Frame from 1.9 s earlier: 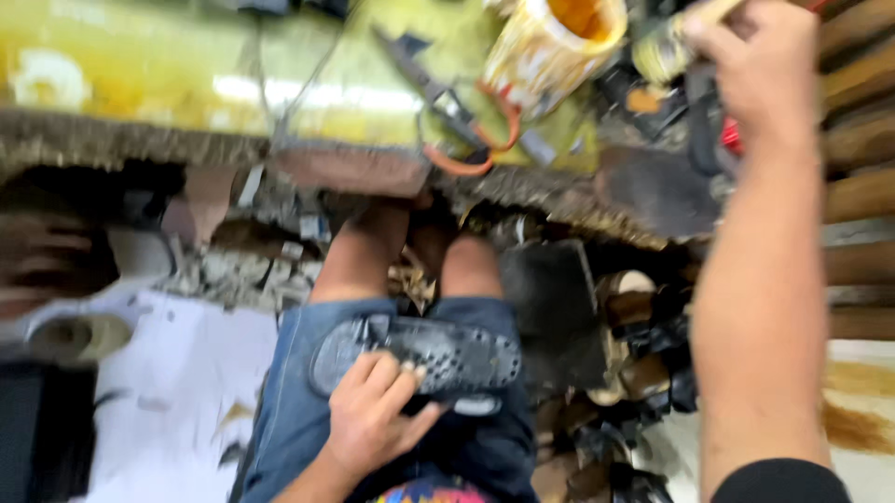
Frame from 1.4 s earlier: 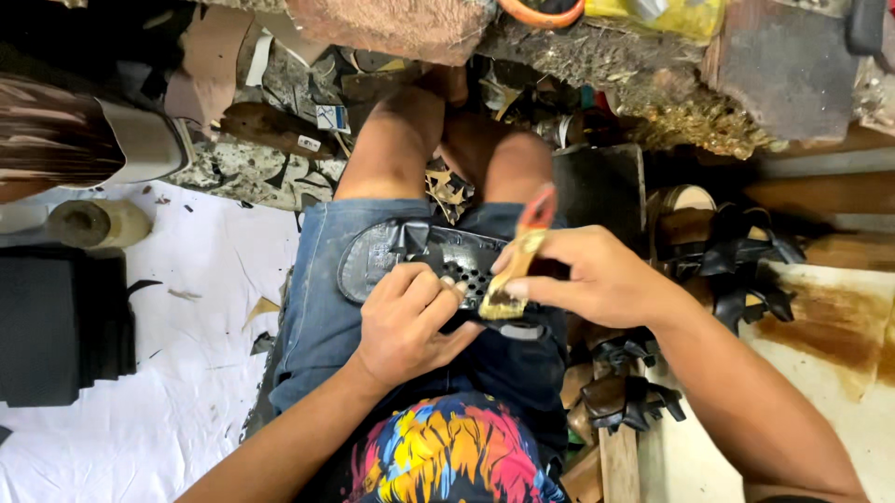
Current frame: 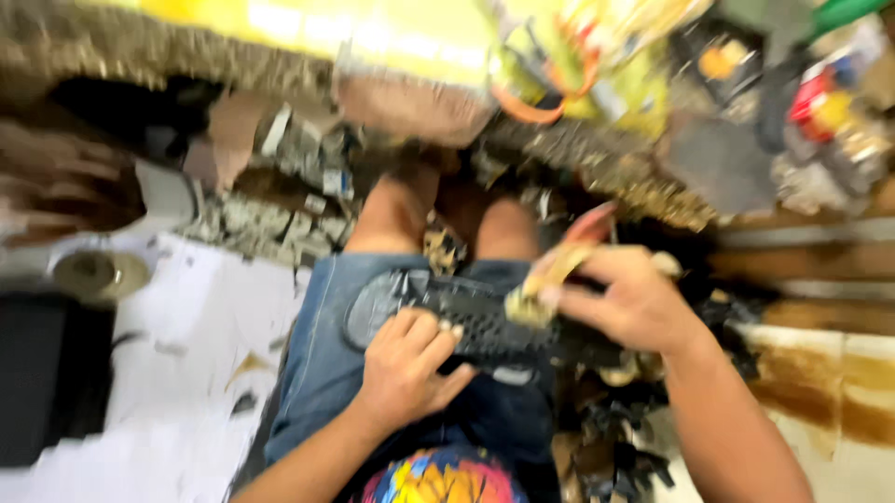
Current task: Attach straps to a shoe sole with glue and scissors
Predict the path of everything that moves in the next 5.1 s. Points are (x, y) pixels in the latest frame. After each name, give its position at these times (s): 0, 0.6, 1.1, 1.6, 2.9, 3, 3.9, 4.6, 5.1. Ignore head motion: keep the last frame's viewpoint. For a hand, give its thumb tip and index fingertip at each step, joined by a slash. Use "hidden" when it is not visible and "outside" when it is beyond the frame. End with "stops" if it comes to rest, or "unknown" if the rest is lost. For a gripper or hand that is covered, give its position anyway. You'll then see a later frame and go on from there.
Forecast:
red-tipped wooden glue brush: (559, 265) outside (535, 295) (515, 310) hidden hidden hidden hidden hidden
left hand: (475, 353)/(455, 340) (478, 354)/(450, 338) (468, 348)/(453, 343) (465, 346)/(452, 342) (490, 357)/(449, 343) (482, 355)/(441, 344) (483, 342)/(456, 332) (486, 336)/(458, 325) (483, 348)/(455, 336)
right hand: (560, 283)/(554, 269) outside (526, 322)/(519, 299) (502, 338)/(505, 327) unknown

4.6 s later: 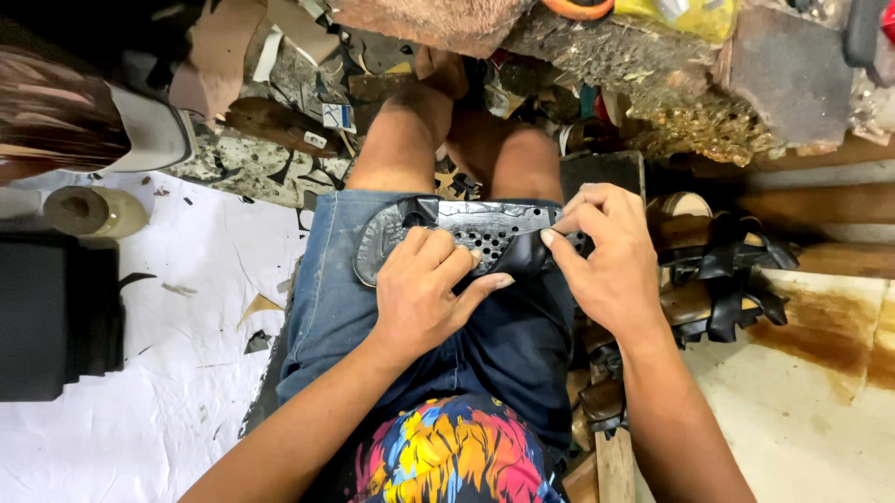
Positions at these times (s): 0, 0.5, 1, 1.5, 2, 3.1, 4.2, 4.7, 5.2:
orange-handled scissors: (578, 8) (578, 8) (578, 8) outside (613, 284) (612, 285) (581, 261) (595, 269) (600, 245)
left hand: (503, 275)/(471, 264) (499, 288)/(468, 276) (526, 304)/(514, 197) (508, 293)/(495, 207) (505, 316)/(492, 218) (510, 313)/(487, 214) (500, 301)/(498, 233) (485, 274)/(485, 181) (429, 220)/(392, 246)
right hand: (550, 230)/(562, 233) (507, 270)/(575, 182) (523, 270)/(580, 182) outside (608, 336)/(632, 259) (630, 328)/(634, 262) (529, 279)/(569, 261) (540, 295)/(573, 265) (546, 279)/(569, 251)

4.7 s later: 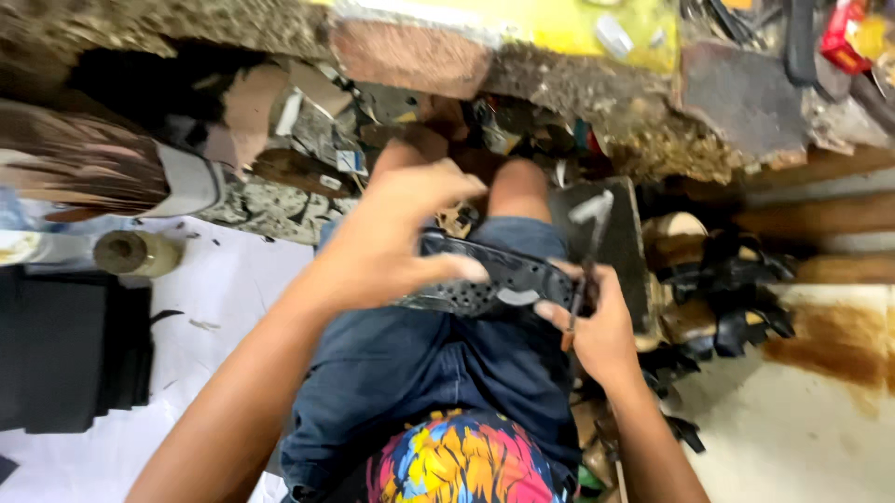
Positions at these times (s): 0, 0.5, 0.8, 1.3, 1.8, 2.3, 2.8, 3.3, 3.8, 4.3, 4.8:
black perforated shoe sole on wooden last: (475, 279) (466, 275) (468, 282) (477, 252) (458, 254) (452, 245) stops
orange-handled scissors: (585, 277) (589, 256) (587, 261) (589, 238) (608, 261) outside outside stops
black leather strap: hidden outside outside outside outside outside outside outside (394, 140) (318, 147) (409, 82)
left hand: (476, 276)/(474, 198) (429, 236)/(397, 263) (428, 274)/(429, 240) (443, 234)/(438, 201) (421, 286)/(427, 214) (278, 183)/(303, 171) outside outside outside (367, 47)/(405, 35) (447, 39)/(479, 26)
right hand: (537, 306)/(566, 277) (542, 292)/(563, 265) (540, 293)/(560, 269) (537, 269)/(557, 240) (594, 277)/(601, 264) (486, 7)/outside (491, 175)/(477, 177) outside (465, 214)/(434, 186) outside outside

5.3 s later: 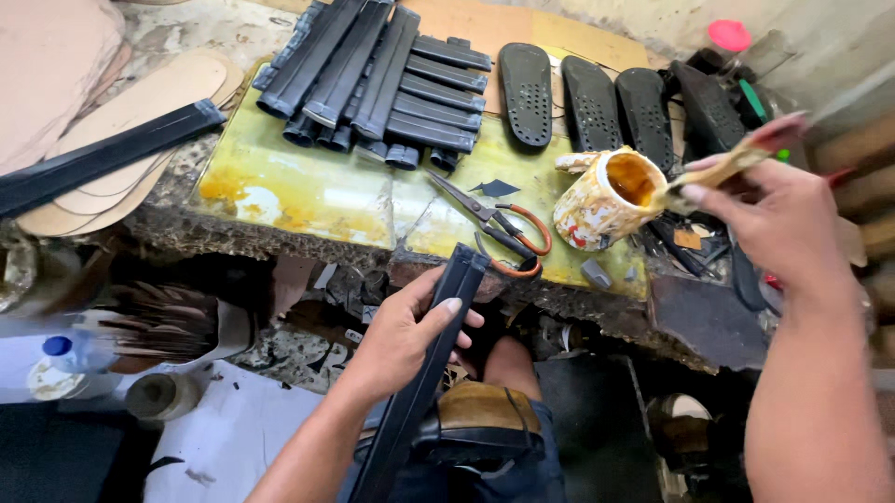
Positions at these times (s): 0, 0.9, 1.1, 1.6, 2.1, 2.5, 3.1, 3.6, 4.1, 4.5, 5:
black perforated shoe sole on wooden last: (473, 423) (473, 423) (473, 423) (473, 423) (473, 423) (473, 423) (473, 423) (473, 423) (456, 421) (442, 382) (465, 387)
red-tipped wooden glue brush: (727, 165) (560, 318) (503, 312) (552, 365) (664, 376) (520, 332) (577, 352) (623, 177) (623, 201) stops
black leather strap: (422, 370) (410, 399) (407, 408) (413, 336) (271, 302) (244, 345) (215, 348) (388, 333) (606, 423) (586, 362) (523, 493)
left hand: (451, 303)/(466, 270) (446, 320)/(459, 277) (450, 328)/(461, 282) (394, 251)/(405, 223) (394, 318)/(398, 297) (390, 335)/(374, 307) (361, 343)/(353, 311) (449, 423)/(452, 401) (400, 437)/(404, 394) (378, 386)/(378, 368) (419, 460)/(414, 390)
right hand: (689, 198)/(693, 174) (508, 314)/(511, 300) (486, 314)/(486, 300) (531, 357)/(542, 325) (621, 391)/(614, 315) (484, 326)/(490, 336) (527, 349)/(525, 338) (576, 235)/(585, 201) (582, 435)/(582, 404) (584, 384)/(586, 366) (527, 480)/(513, 450)

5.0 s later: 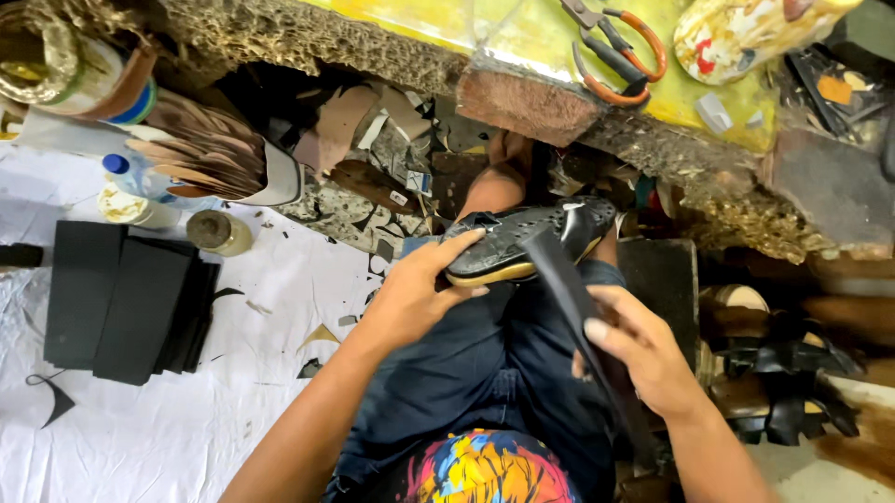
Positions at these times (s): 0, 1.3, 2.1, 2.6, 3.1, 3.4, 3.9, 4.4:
black perforated shoe sole on wooden last: (529, 240) (541, 250) (548, 217) (537, 208) (525, 196) (524, 294) (506, 260) (538, 229)
black leather strap: (587, 335) (578, 389) (550, 290) (527, 252) (528, 201) (514, 314) (518, 269) (551, 241)
left hand: (483, 295)/(481, 230) (501, 309)/(522, 268) (498, 232)/(502, 192) (476, 204)/(476, 191) (464, 185)/(463, 197) (451, 275)/(448, 293) (446, 235)/(440, 274) (506, 260)/(543, 202)
right hand: (591, 326)/(577, 301) (550, 335)/(565, 354) (536, 252)/(537, 270) (550, 288)/(557, 287) (560, 234)/(568, 236) (562, 346)/(575, 354) (555, 298)/(561, 304) (575, 246)/(575, 258)

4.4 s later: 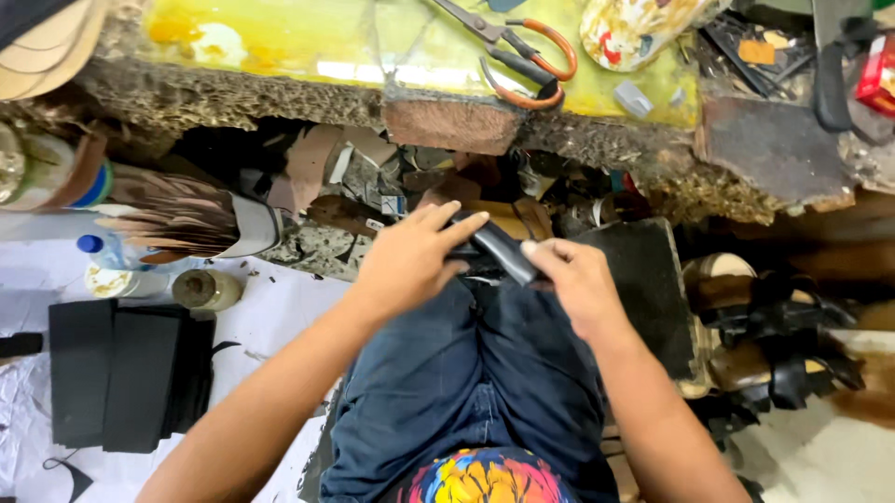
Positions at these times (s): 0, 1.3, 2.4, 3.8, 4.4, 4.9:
black perforated shoe sole on wooden last: (482, 240) (477, 295) (453, 308) (469, 322) (471, 311) (462, 312)
red-tipped wooden glue brush: outside outside outside outside (550, 193) (512, 291)
orange-handled scissors: (510, 49) (510, 49) (592, 255) (433, 38) stops
black leather strap: (501, 249) (514, 245) (489, 266) (506, 278) (500, 269) (509, 264)
left hand: (461, 274)/(483, 213) (492, 283)/(507, 252) (467, 295)/(489, 266) (476, 307)/(490, 276) (482, 294)/(494, 272) (492, 296)/(502, 273)
right hand: (527, 249)/(529, 260) (529, 238)/(526, 237) (571, 272)/(591, 239) outside outside (519, 292)/(515, 278)

